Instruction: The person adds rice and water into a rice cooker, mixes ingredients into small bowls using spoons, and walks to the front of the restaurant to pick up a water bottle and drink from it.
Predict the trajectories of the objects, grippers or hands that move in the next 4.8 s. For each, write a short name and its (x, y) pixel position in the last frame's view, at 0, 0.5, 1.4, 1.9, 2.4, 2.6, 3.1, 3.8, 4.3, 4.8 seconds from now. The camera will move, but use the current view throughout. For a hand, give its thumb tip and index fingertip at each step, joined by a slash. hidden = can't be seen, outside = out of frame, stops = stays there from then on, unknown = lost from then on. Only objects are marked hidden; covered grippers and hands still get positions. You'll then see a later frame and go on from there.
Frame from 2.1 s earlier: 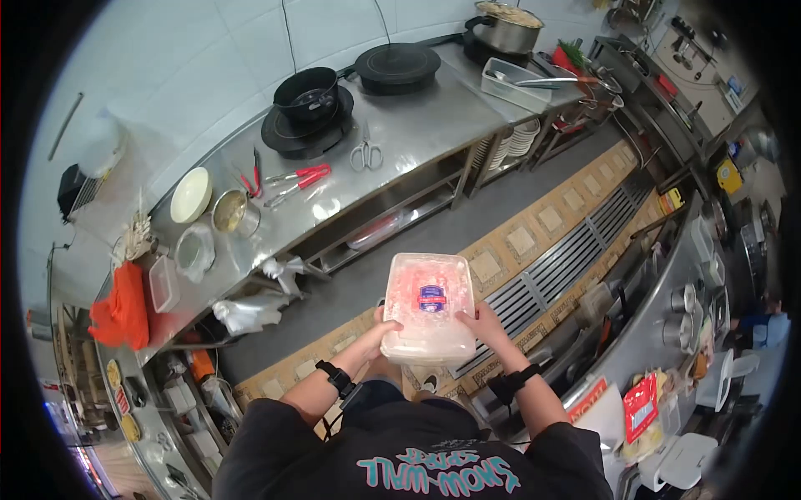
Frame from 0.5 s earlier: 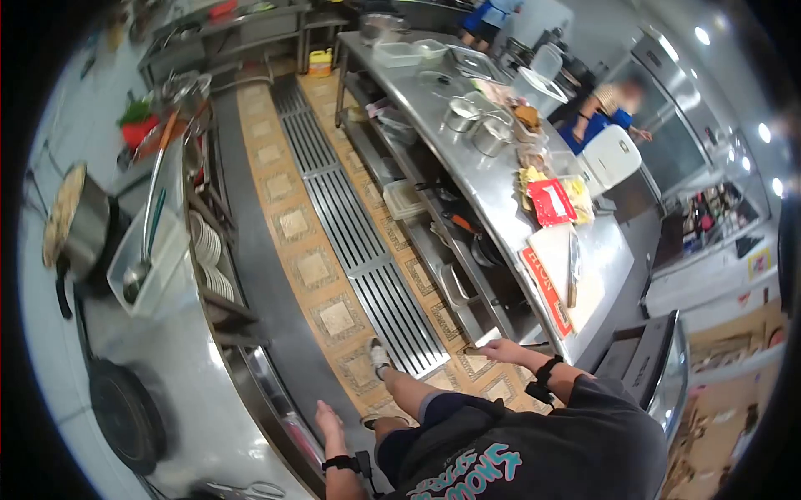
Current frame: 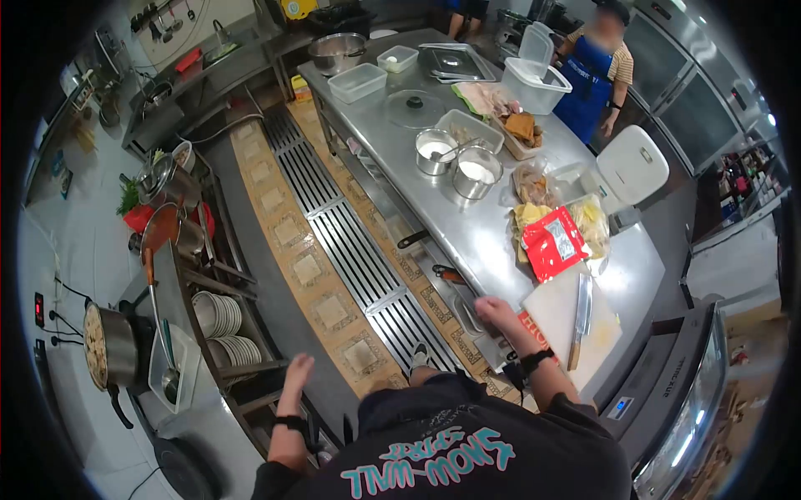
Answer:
steel seasoning pot: (436, 151) (436, 151) (292, 256) (232, 469) (228, 475) stops
steel seasoning pot: (477, 174) (477, 174) (384, 205) (219, 418) (199, 436) stops
long metal spoon: (451, 150) (406, 175) (303, 242) (217, 463) (197, 472) stops
long metal spoon: hidden hidden (396, 200) (227, 399) (205, 419) (205, 419) (205, 419) (205, 419) (199, 427) (202, 415)
small steel seasoning bowl with spoon: hidden hidden hidden hidden hidden hidden hidden outside outside (227, 498)
left hand: (312, 360)/(307, 355) (384, 181)/(383, 188) (276, 278)/(274, 269) (246, 484)/(246, 483) outside unknown
right hand: (479, 304)/(476, 305) (457, 191)/(462, 186) (378, 202)/(373, 204) (219, 405)/(223, 406) (182, 416)/(191, 413) (166, 400)/(172, 401) (161, 379)/(163, 381) (185, 422)/(182, 419) (181, 431)/(183, 429) (181, 418)/(186, 420)

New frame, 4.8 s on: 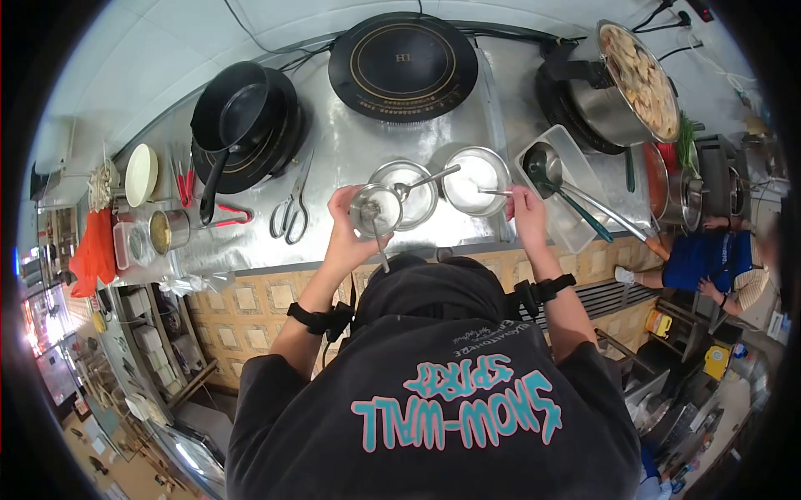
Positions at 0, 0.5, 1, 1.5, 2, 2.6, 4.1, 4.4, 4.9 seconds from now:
long metal spoon: (493, 191) (514, 198) (512, 187) (490, 199) (512, 199) (484, 187) (500, 202) (517, 196) (491, 183)
small steel seasoning bowl with spoon: (376, 210) (428, 195) (441, 197) (410, 197) (445, 200) (406, 199) (411, 195) (441, 194) (431, 189)
left hand: (391, 234)/(352, 188) (436, 223)/(412, 168) (447, 223)/(428, 169) (420, 222)/(386, 171) (454, 226)/(433, 171) (419, 221)/(385, 172) (422, 218)/(393, 170) (451, 221)/(431, 168) (441, 215)/(418, 164)
right hand: (517, 190)/(508, 191) (552, 204)/(542, 201) (540, 213)/(533, 206) (519, 198)/(509, 197) (557, 210)/(544, 207) (509, 188)/(501, 188) (533, 204)/(522, 202) (567, 210)/(553, 205) (519, 197)/(511, 192)

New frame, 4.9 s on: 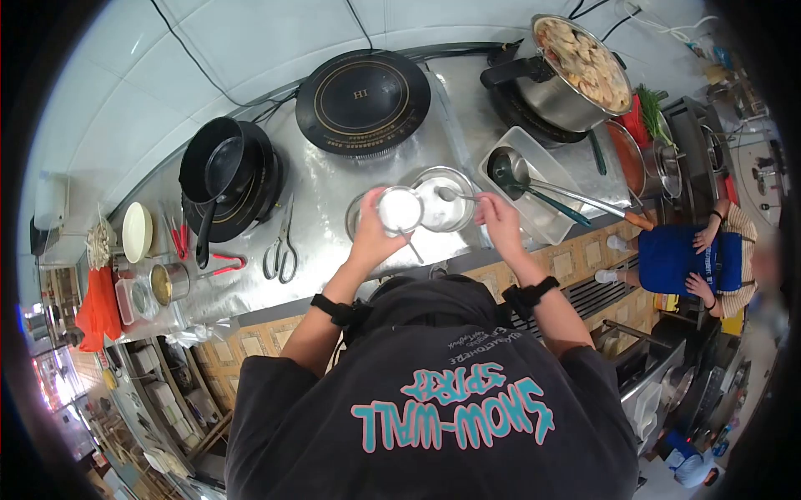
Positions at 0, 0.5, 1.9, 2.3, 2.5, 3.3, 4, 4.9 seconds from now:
long metal spoon: (459, 195) (462, 208) (473, 216) (473, 218) (474, 218) (461, 219) (477, 207) (470, 205)
small steel seasoning bowl with spoon: (399, 209) (379, 214) (392, 216) (397, 215) (400, 213) (403, 198) (387, 202) (404, 186)
left hand: (411, 230)/(383, 188) (390, 235)/(358, 191) (398, 239)/(373, 191) (404, 239)/(379, 189) (406, 238)/(382, 188) (406, 221)/(388, 170) (396, 226)/(370, 181) (414, 207)/(383, 152)
right hand: (484, 201)/(476, 198) (494, 205)/(483, 205) (509, 216)/(500, 213) (509, 217)/(498, 215) (510, 220)/(500, 217) (502, 222)/(494, 218) (512, 207)/(501, 206) (539, 205)/(525, 203)

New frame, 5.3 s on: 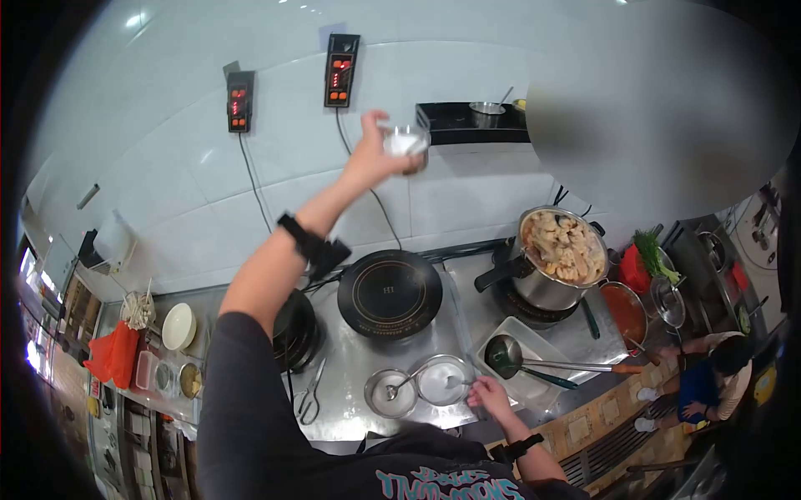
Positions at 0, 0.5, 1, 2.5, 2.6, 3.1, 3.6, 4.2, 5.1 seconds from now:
long metal spoon: (403, 382) (403, 382) (403, 382) (403, 382) (403, 383) (406, 388) (408, 393) (399, 389) (381, 380)
long metal spoon: (462, 382) (466, 398) stops
small steel seasoning bowl with spoon: (405, 145) (460, 111) (459, 112) hidden hidden hidden hidden hidden hidden
small steel seasoning cup with spoon: (487, 114) (487, 114) (496, 114) (349, 411) (356, 414) (376, 405) (376, 401) (345, 409) (363, 399)
left hand: (419, 161)/(385, 119) (468, 120)/(443, 94) (380, 257)/(349, 210) (357, 427)/(336, 396) (362, 429)/(340, 397) (384, 428)/(361, 394) (386, 423)/(362, 392) (357, 421)/(319, 393) (372, 413)/(340, 385)
right hand: (478, 383)/(476, 381) (562, 313)/(561, 305) (487, 114)/(504, 97) (415, 373)/(425, 357) (414, 371)/(420, 361) (402, 395)/(400, 393) (413, 382)/(412, 386) (427, 367)/(423, 368) (408, 387)/(402, 384)

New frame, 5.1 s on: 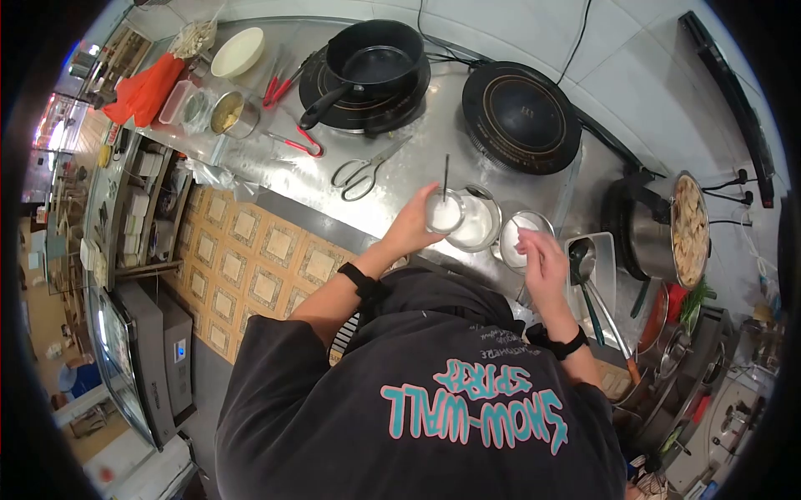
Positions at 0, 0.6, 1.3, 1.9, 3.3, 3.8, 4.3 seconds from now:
long metal spoon: (491, 206) (492, 218) (490, 237) (493, 227) (505, 222) (474, 241) (470, 241)
small steel seasoning cup with spoon: (443, 211) (434, 214) (427, 212) (454, 221) (447, 216) (424, 210) (423, 208)
left hand: (445, 234)/(433, 182) (436, 236)/(423, 189) (433, 235)/(415, 184) (450, 243)/(444, 193) (444, 238)/(437, 189) (428, 233)/(410, 184) (428, 233)/(408, 184)
right hand: (527, 242)/(521, 233) (511, 224)/(507, 220) (530, 234)/(520, 234) (527, 246)/(519, 239) (528, 249)/(521, 240) (508, 234)/(499, 236) (504, 238)/(495, 239)

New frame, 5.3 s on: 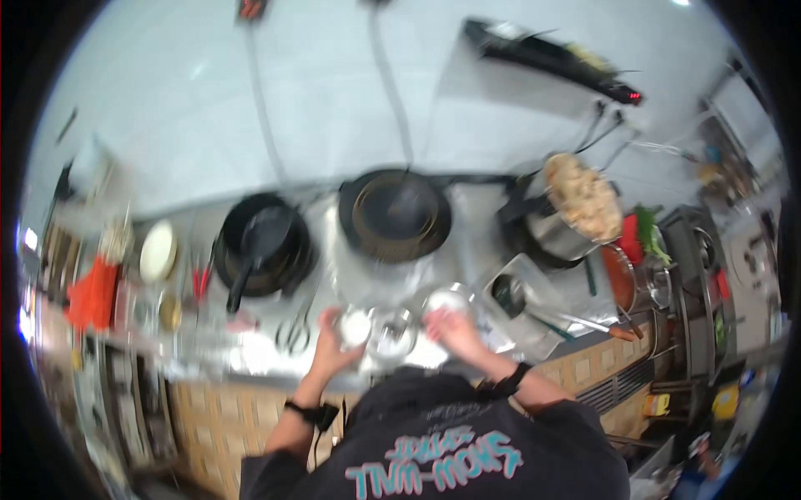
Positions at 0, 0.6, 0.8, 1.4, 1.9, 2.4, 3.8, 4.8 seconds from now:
steel seasoning pot: (392, 335) (392, 335) (392, 335) (392, 335) (392, 335) (392, 335) outside outside
steel seasoning pot: (448, 311) (448, 311) (448, 311) (448, 311) (448, 311) (448, 311) outside outside
long metal spoon: (403, 329) (399, 331) (399, 331) (399, 331) (399, 331) (399, 331) outside outside
long metal spoon: (474, 326) (474, 326) (474, 326) (474, 326) (474, 326) (474, 326) outside outside
small steel seasoning cup with spoon: (354, 327) (552, 70) (580, 60) (534, 40) hidden hidden hidden hidden
left hand: (365, 346)/(335, 309) (543, 85)/(547, 42) (584, 76)/(572, 32) (535, 47)/(534, 24) (561, 106)/(592, 98) (364, 337)/(356, 328) outside outside
right hand: (433, 318)/(426, 321) (525, 349)/(522, 337) (562, 377)/(558, 370) (579, 360)/(572, 355) (561, 361)/(556, 353) (476, 427)/(472, 420) outside outside

